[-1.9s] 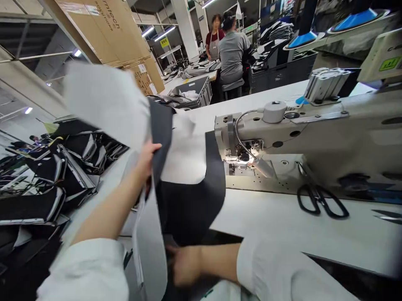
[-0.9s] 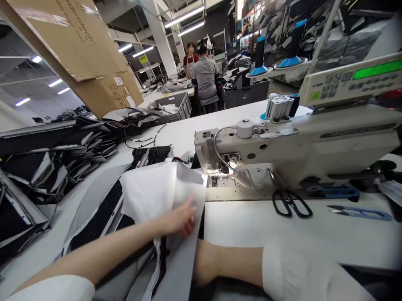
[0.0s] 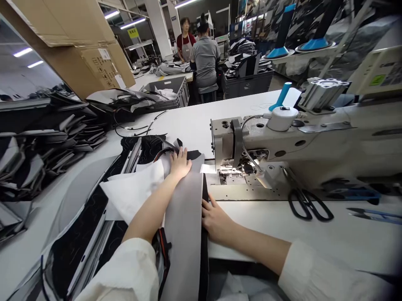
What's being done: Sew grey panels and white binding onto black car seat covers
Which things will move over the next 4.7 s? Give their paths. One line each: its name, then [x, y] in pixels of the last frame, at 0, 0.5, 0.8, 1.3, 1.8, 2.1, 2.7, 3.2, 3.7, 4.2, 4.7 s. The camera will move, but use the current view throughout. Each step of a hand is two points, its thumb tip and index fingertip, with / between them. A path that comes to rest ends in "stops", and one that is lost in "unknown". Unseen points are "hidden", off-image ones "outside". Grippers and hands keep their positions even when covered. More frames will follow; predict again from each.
black and grey seat cover with white flap: [132, 205] [134, 219] [133, 221] [146, 222] [147, 225] [147, 222] [148, 226] [147, 228] [150, 218] [147, 230] [152, 229]
black fabric panel with grey backing: [205, 242] [210, 265] [210, 260] [215, 289] [217, 298] [218, 298] [221, 298] [224, 277] [227, 251] [226, 293] outside
left hand: [191, 160]/[188, 150] [201, 173]/[199, 158] [202, 173]/[205, 165] [218, 192]/[220, 183] [218, 194]/[221, 183] [218, 194]/[221, 183] [218, 191]/[222, 182] [219, 190]/[225, 181] [219, 191]/[225, 181] [218, 189]/[222, 181] [224, 198]/[221, 186]
right hand: [203, 226]/[196, 221] [207, 259]/[196, 250] [212, 245]/[202, 231] [215, 255]/[208, 246] [213, 265]/[207, 255] [213, 262]/[208, 250] [216, 262]/[209, 248] [217, 260]/[212, 247] [218, 260]/[213, 250] [220, 259]/[213, 249] [215, 288]/[205, 274]

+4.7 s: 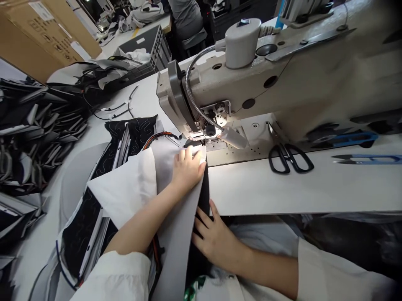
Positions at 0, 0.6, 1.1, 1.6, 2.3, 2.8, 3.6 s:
black and grey seat cover with white flap: [129, 201] [132, 194] [137, 187] [140, 187] [144, 181] [148, 207] [132, 193]
black fabric panel with grey backing: [197, 251] [198, 233] [201, 229] [209, 238] [215, 238] [211, 198] [179, 275]
left hand: [203, 164]/[201, 153] [195, 175]/[201, 154] [199, 176]/[200, 152] [205, 178]/[203, 154] [206, 162]/[210, 151] [128, 221]/[126, 206] [189, 197]/[195, 170]
right hand: [193, 237]/[186, 228] [196, 244]/[188, 234] [194, 243]/[187, 232] [201, 235]/[199, 230] [211, 213]/[207, 210] [199, 226]/[196, 237] [193, 253]/[178, 242]

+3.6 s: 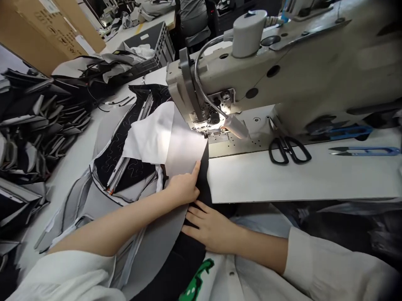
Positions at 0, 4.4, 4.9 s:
black and grey seat cover with white flap: [138, 180] [150, 161] [148, 159]
black fabric panel with grey backing: [182, 255] [181, 240] [192, 224]
left hand: [193, 186]/[198, 161] [200, 173]/[204, 153] [208, 161]/[207, 142]
right hand: [195, 237]/[181, 226] [186, 209]/[175, 215] [200, 200]/[194, 201]

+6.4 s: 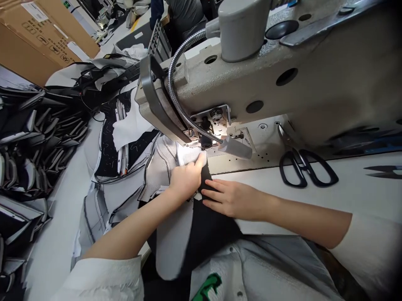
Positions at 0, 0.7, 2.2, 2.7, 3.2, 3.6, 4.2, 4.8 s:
black and grey seat cover with white flap: [129, 176] [129, 170] [129, 168] [132, 171] [129, 166] [128, 162] [130, 166] [129, 163]
black fabric panel with grey backing: [207, 230] [206, 223] [194, 226] [183, 228] [183, 222] [186, 226] [183, 224] [187, 226]
left hand: [195, 170]/[201, 154] [195, 169]/[201, 155] [173, 177]/[191, 164] [196, 182]/[201, 166] [200, 166]/[205, 159] [197, 170]/[201, 153] [200, 166]/[209, 161] [200, 168]/[203, 155]
right hand: [216, 202]/[204, 201] [219, 191]/[206, 190] [211, 222]/[191, 221] [198, 215]/[185, 215] [196, 200]/[183, 197] [201, 211]/[186, 208] [195, 207]/[184, 202] [201, 208]/[187, 200]

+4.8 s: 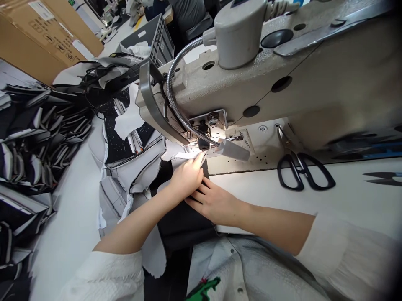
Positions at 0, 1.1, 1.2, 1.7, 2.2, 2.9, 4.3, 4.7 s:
black and grey seat cover with white flap: [131, 161] [135, 157] [134, 155] [130, 161] [127, 159] [128, 156] hidden [131, 152]
black fabric panel with grey backing: [185, 224] [185, 222] [188, 215] [195, 215] [192, 219] [189, 215] [185, 218] [185, 222]
right hand: [199, 207]/[185, 199] [212, 178]/[199, 182] [217, 164]/[205, 166] [213, 157]/[207, 154] [211, 160]/[207, 155] [210, 161]/[205, 151] [203, 211]/[189, 204] [213, 234]/[190, 224]

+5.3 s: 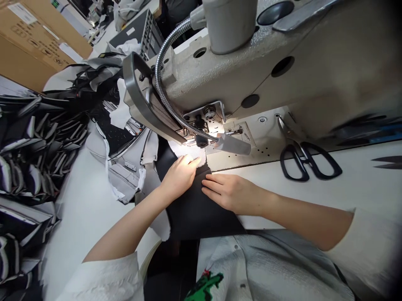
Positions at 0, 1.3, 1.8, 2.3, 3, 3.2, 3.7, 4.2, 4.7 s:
black and grey seat cover with white flap: [126, 146] hidden hidden [110, 133] [124, 141] [123, 138] [124, 139] [122, 143] [124, 143]
black fabric panel with grey backing: [195, 209] hidden hidden [170, 205] [200, 220] [199, 220] [196, 215] [190, 214] [188, 212]

